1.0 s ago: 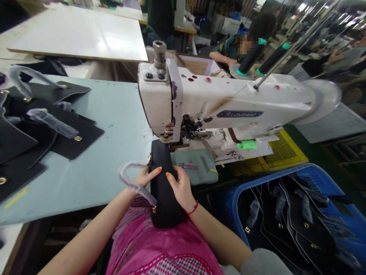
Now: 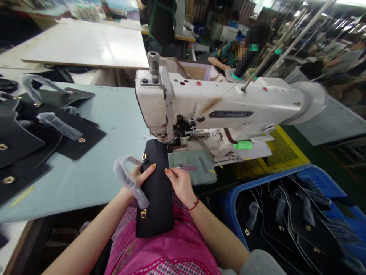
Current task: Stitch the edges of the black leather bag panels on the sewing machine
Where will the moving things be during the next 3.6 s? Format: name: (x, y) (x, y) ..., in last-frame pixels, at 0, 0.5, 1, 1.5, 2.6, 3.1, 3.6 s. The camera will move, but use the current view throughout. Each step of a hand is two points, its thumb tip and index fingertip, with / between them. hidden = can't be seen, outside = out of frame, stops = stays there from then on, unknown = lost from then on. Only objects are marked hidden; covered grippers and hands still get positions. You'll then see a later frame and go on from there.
black leather bag panel with wrapped handle: (156, 189) (158, 189) (159, 178) (159, 167) (154, 156) (153, 152) (149, 150)
right hand: (166, 170)/(164, 178) (167, 167)/(166, 175) (166, 158)/(166, 167) (165, 150)/(164, 157) (164, 146)/(168, 158) (167, 145)/(167, 155) (166, 146)/(163, 153)

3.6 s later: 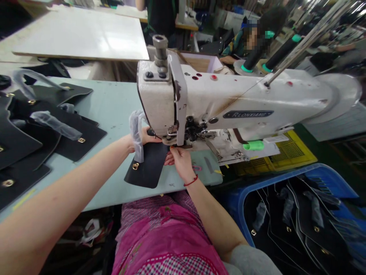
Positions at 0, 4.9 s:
black leather bag panel with wrapped handle: (153, 151) (148, 144)

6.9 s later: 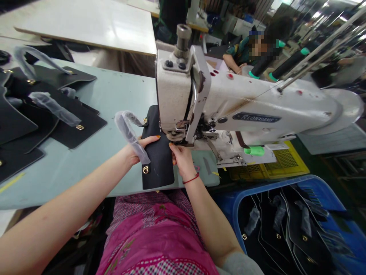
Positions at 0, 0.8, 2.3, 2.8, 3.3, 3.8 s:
left hand: (160, 140)/(162, 138) (160, 143)/(164, 140) (160, 140)/(165, 139) (162, 144)/(164, 140) (167, 152)/(165, 146) (167, 151)/(165, 146)
right hand: (170, 143)/(173, 155) (170, 149)/(173, 160) (353, 97)/(340, 106) (317, 141)/(323, 132) (179, 144)/(183, 153) (179, 145)/(182, 152)

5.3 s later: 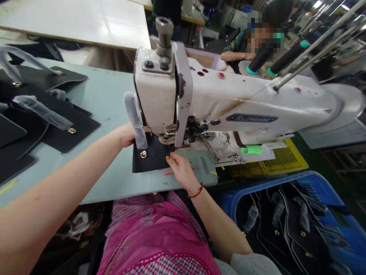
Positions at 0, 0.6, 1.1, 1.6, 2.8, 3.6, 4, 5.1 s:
black leather bag panel with wrapped handle: (153, 141) (154, 145) (152, 144) (152, 144) (151, 142) (146, 135) (144, 134) hidden
left hand: (157, 131)/(158, 125) (147, 166)/(154, 160) (159, 158)/(156, 154) (164, 160)/(169, 161) (163, 158)/(163, 164) (162, 146)/(155, 155) (162, 143)/(155, 151) unknown
right hand: (165, 157)/(164, 163) (166, 163)/(160, 163) (163, 166)/(161, 165) (168, 163)/(166, 173) (169, 162)/(166, 169) (167, 174)/(166, 177) stops

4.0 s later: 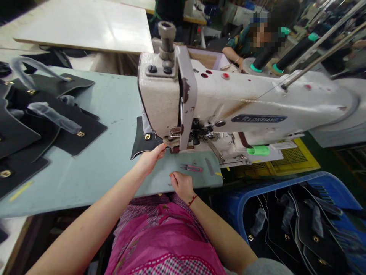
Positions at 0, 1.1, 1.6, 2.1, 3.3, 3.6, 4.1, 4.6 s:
black leather bag panel with wrapped handle: (149, 137) hidden (136, 160) (136, 167) (138, 169) (128, 170) (131, 162) (130, 159)
right hand: (172, 176)/(171, 178) (173, 177)/(171, 179) (177, 155)/(170, 162) (165, 151)/(170, 164) (171, 161)/(178, 173) (171, 160)/(177, 172) (170, 150)/(176, 162) (173, 165)/(170, 176)

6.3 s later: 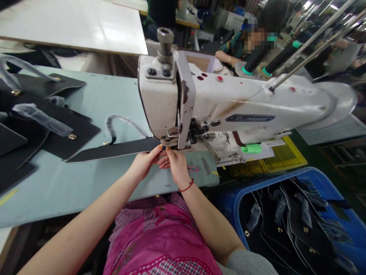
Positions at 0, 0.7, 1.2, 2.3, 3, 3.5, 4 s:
left hand: (161, 148)/(160, 156) (163, 145)/(162, 155) (168, 149)/(169, 149) (166, 151)/(168, 153) (165, 149)/(168, 153) (164, 147)/(170, 143) unknown
right hand: (167, 147)/(160, 156) (170, 153)/(168, 148) (172, 150)/(168, 146) (173, 150)/(169, 145) (168, 150)/(170, 148) (168, 146)/(168, 141) (168, 148)/(166, 143)

